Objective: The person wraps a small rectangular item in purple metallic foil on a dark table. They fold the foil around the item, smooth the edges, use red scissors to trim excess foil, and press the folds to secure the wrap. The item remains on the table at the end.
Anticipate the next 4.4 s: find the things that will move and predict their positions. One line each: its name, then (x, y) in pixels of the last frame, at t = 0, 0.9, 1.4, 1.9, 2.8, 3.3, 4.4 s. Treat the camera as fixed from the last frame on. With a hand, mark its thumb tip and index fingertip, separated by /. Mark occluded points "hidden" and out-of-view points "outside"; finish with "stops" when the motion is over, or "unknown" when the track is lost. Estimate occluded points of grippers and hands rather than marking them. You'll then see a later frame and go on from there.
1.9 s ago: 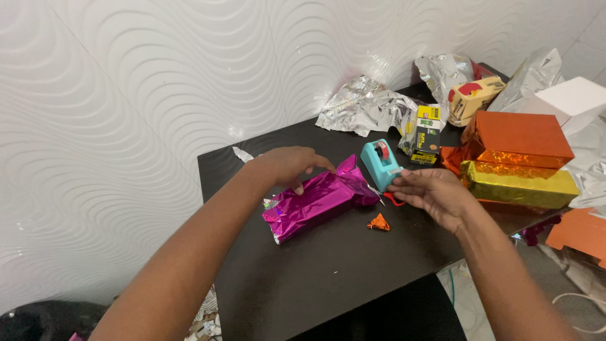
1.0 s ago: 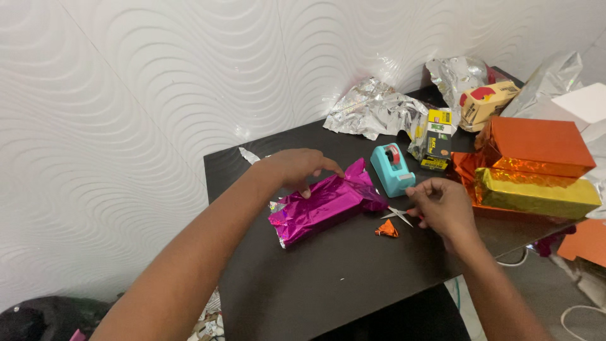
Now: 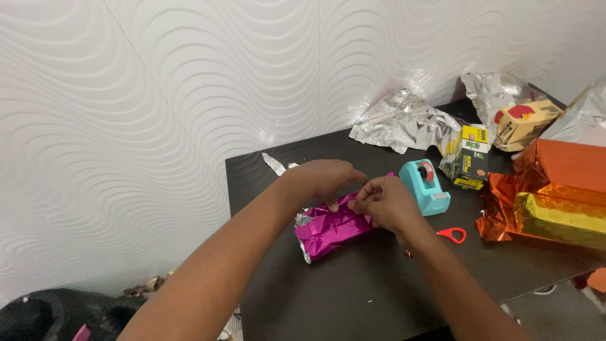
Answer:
purple foil-wrapped box: (341, 224) (343, 223) (342, 222) (343, 224) (346, 215) (350, 209) (352, 199)
left hand: (331, 210)/(369, 185) (331, 211)/(371, 187) (330, 210)/(370, 187) (330, 212)/(375, 190) (337, 184)/(340, 185) (335, 184)/(328, 173) (344, 215)/(339, 195)
right hand: (350, 206)/(359, 204) (363, 209)/(368, 207) (371, 231)/(362, 201) (378, 228)/(371, 193) (381, 223)/(382, 222) (366, 194)/(369, 188) (366, 213)/(365, 201)

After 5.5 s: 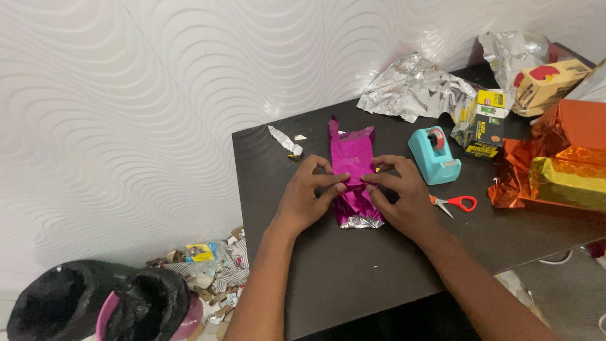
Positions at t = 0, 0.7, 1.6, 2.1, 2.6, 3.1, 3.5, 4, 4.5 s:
purple foil-wrapped box: (354, 175) (356, 172) (356, 171) (357, 167) (358, 167) (356, 164) (354, 168) (338, 151) (345, 153)
left hand: (344, 188)/(347, 175) (338, 175)/(338, 164) (346, 188)/(342, 175) (348, 188)/(344, 174) (352, 187)/(345, 170) (321, 181)/(327, 159) (329, 176)/(330, 151) (322, 126)/(305, 117) (331, 142)/(327, 138)
right hand: (368, 190)/(365, 177) (368, 189)/(362, 174) (368, 190)/(361, 174) (370, 185)/(378, 166) (372, 187)/(378, 181) (381, 187)/(375, 155) (358, 183)/(371, 165) (374, 129)/(358, 132) (365, 140)/(362, 131)

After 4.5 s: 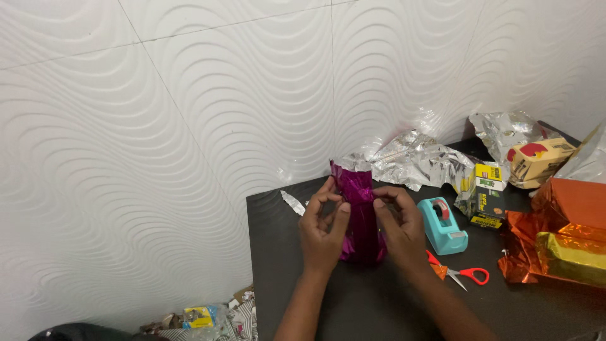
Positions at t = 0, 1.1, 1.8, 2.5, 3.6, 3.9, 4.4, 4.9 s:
purple foil-wrapped box: (358, 214) (362, 218) (359, 225) (364, 206) (370, 211) (373, 213) (379, 215) (377, 214)
left hand: (345, 204)/(341, 199) (352, 218)/(336, 188) (364, 224)/(327, 183) (366, 214)/(332, 184) (377, 224)/(350, 205) (379, 227)/(363, 201) (375, 227)/(368, 210) (375, 226)/(370, 210)
right hand: (377, 202)/(374, 193) (366, 237)/(367, 206) (373, 233)/(374, 210) (367, 232)/(369, 207) (379, 219)/(372, 205) (386, 217)/(377, 205) (393, 216)/(391, 203) (384, 223)/(383, 201)

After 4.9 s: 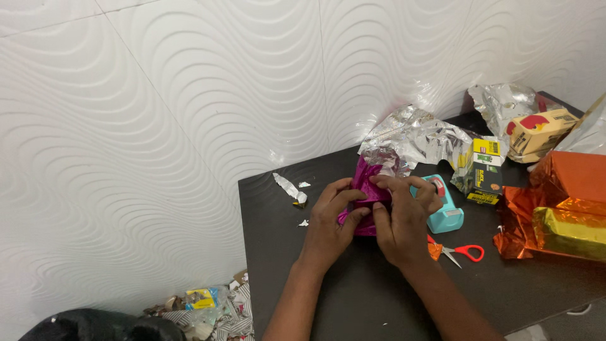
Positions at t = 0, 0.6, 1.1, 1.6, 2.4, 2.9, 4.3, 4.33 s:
left hand: (368, 209)/(362, 193) (365, 207)/(348, 177) (365, 206)/(355, 179) (365, 206)/(359, 180) (365, 203)/(357, 175) (365, 206)/(362, 179) (357, 206)/(349, 180) (357, 206)/(349, 180)
right hand: (376, 205)/(375, 182) (370, 206)/(372, 179) (372, 205)/(373, 178) (371, 204)/(374, 180) (372, 205)/(374, 179) (373, 205)/(371, 185) (366, 213)/(374, 186) (366, 213)/(374, 187)

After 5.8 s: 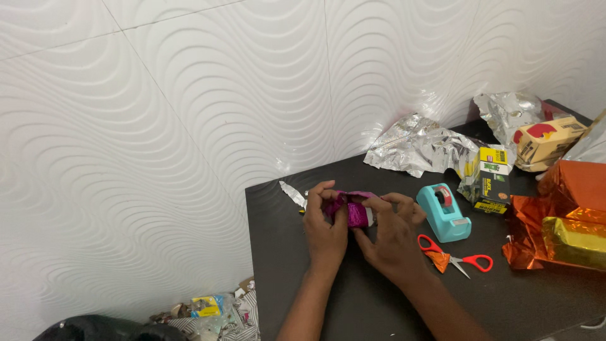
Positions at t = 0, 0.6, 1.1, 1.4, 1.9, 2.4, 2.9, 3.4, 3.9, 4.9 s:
purple foil-wrapped box: (352, 209) (350, 206) (347, 200) (345, 199) (344, 200) (346, 200) (345, 201) (346, 202) (351, 202) (359, 207)
left hand: (341, 204)/(332, 183) (333, 196)/(321, 182) (331, 200)/(322, 183) (331, 195)/(319, 184) (322, 203)/(311, 181) (333, 200)/(317, 180) (341, 199)/(320, 181) (347, 201)/(324, 182) (356, 206)/(327, 177) (379, 218)/(345, 200)
right hand: (355, 229)/(365, 199) (348, 221)/(395, 181) (353, 232)/(343, 211) (357, 234)/(340, 202) (363, 234)/(348, 193) (364, 233)/(348, 200) (356, 232)/(350, 202) (349, 204)/(355, 190) (352, 191)/(360, 166) (358, 178)/(363, 167)

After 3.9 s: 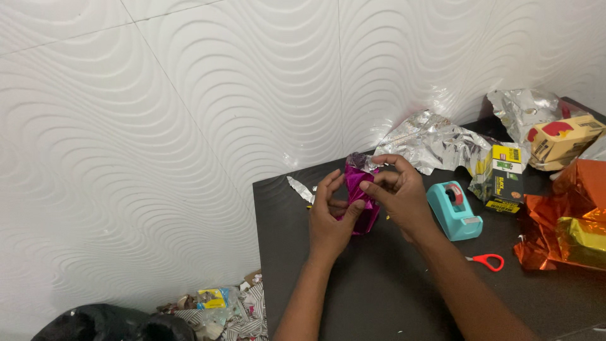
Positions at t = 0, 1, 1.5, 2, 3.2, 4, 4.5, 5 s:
purple foil-wrapped box: (361, 197) (369, 202) (380, 214) (382, 224) (368, 225) (374, 221) stops
left hand: (366, 201)/(337, 171) (389, 213)/(356, 194) (368, 209)/(358, 187) (373, 212)/(366, 192) (355, 199)/(353, 187) (362, 210)/(358, 186) (364, 205)/(361, 193) (367, 201)/(367, 195)
right hand: (362, 186)/(371, 160) (368, 172)/(374, 161) (369, 161)/(373, 140) (379, 187)/(372, 182) (377, 207)/(369, 202) (378, 198)/(370, 189) (388, 205)/(378, 200) (395, 198)/(383, 190)

